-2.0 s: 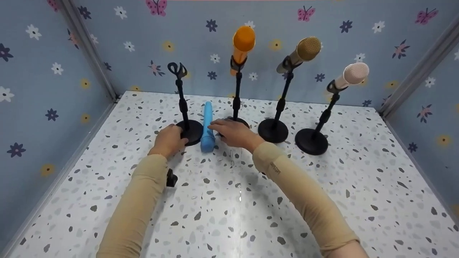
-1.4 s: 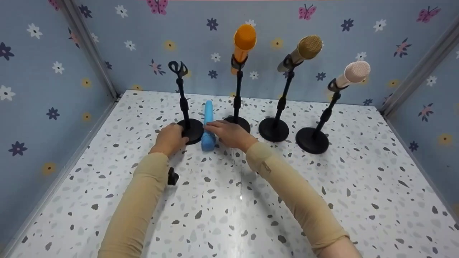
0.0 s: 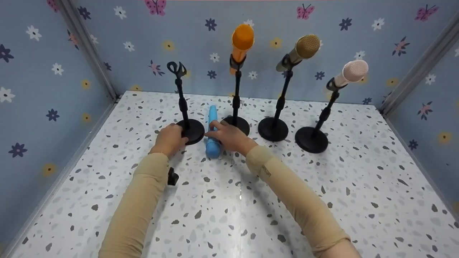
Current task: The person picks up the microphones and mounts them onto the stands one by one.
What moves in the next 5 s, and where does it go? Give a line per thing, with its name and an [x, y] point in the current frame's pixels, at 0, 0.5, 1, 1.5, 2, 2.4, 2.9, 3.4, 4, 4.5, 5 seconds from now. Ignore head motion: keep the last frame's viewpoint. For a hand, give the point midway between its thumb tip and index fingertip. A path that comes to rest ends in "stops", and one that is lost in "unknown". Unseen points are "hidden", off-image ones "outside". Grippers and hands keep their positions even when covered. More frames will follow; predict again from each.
blue microphone: [213, 132] [214, 136] [214, 142] [217, 129] [232, 117] [249, 120] [258, 123] [262, 124] [272, 128] stops
black microphone stand: [184, 109] [184, 109] [184, 109] [184, 109] [184, 109] [183, 108] [186, 111] [195, 118] [217, 129] [233, 132] [243, 131]
left hand: [181, 132] [181, 132] [181, 132] [181, 132] [179, 121] [183, 110] [185, 112] [195, 120] [217, 130] [231, 131] [240, 129]
right hand: [206, 136] [207, 138] [208, 142] [206, 126] [220, 113] [237, 115] [246, 119] [251, 119] [258, 114] [260, 108] [262, 110]

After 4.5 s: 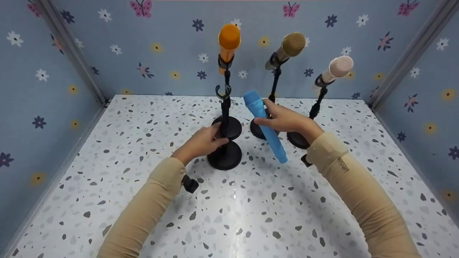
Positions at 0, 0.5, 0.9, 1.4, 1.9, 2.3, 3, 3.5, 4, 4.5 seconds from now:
blue microphone: [265, 125] [265, 124] [268, 119] [269, 110] [271, 111] [271, 109] [271, 109] [270, 106] [272, 107] [273, 78]
black microphone stand: [224, 132] [235, 130] [240, 129] stops
left hand: [223, 131] [231, 129] [238, 131] [240, 129] [239, 130] [242, 120] stops
right hand: [250, 107] [252, 108] [256, 110] [258, 97] [260, 98] [259, 99] [258, 101] [259, 98] [262, 97] [262, 78]

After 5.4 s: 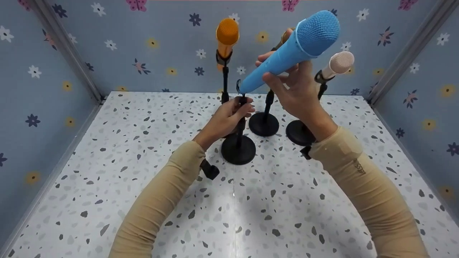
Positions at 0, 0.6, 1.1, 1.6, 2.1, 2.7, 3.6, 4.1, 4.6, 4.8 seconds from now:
blue microphone: [288, 54] [265, 58] [250, 70] [239, 80] [261, 71] [261, 74] [256, 74] stops
right hand: [271, 52] [248, 64] [239, 71] [234, 76] [240, 77] [240, 77] [239, 78] stops

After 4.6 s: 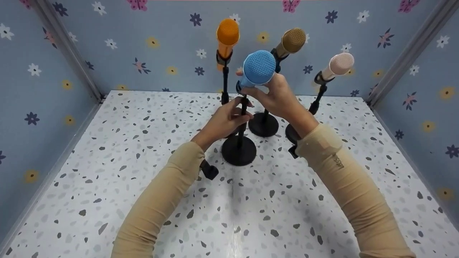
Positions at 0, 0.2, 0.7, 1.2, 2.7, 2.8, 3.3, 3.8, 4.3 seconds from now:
right hand: [236, 77] [236, 77] [242, 74] [242, 72] [240, 77] [240, 77] [239, 77] [240, 78] [259, 95]

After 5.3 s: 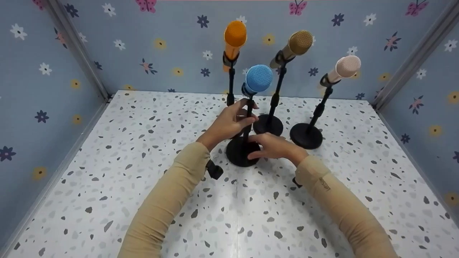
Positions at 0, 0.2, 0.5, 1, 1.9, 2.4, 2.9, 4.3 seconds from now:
blue microphone: [256, 81] [256, 81] [256, 81] [256, 81] [256, 81] [256, 81] [254, 83] [261, 62]
left hand: [251, 111] [252, 111] [251, 111] [251, 113] [251, 114] [245, 115] [245, 118] [252, 98]

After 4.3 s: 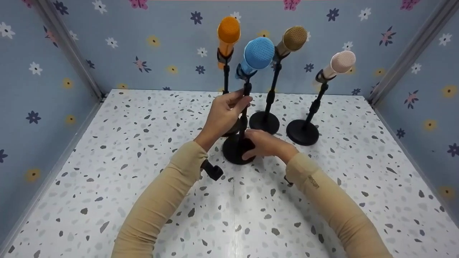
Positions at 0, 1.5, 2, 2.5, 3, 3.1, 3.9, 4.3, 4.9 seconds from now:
right hand: [236, 146] [234, 131] [238, 118] [236, 118] [234, 120] stops

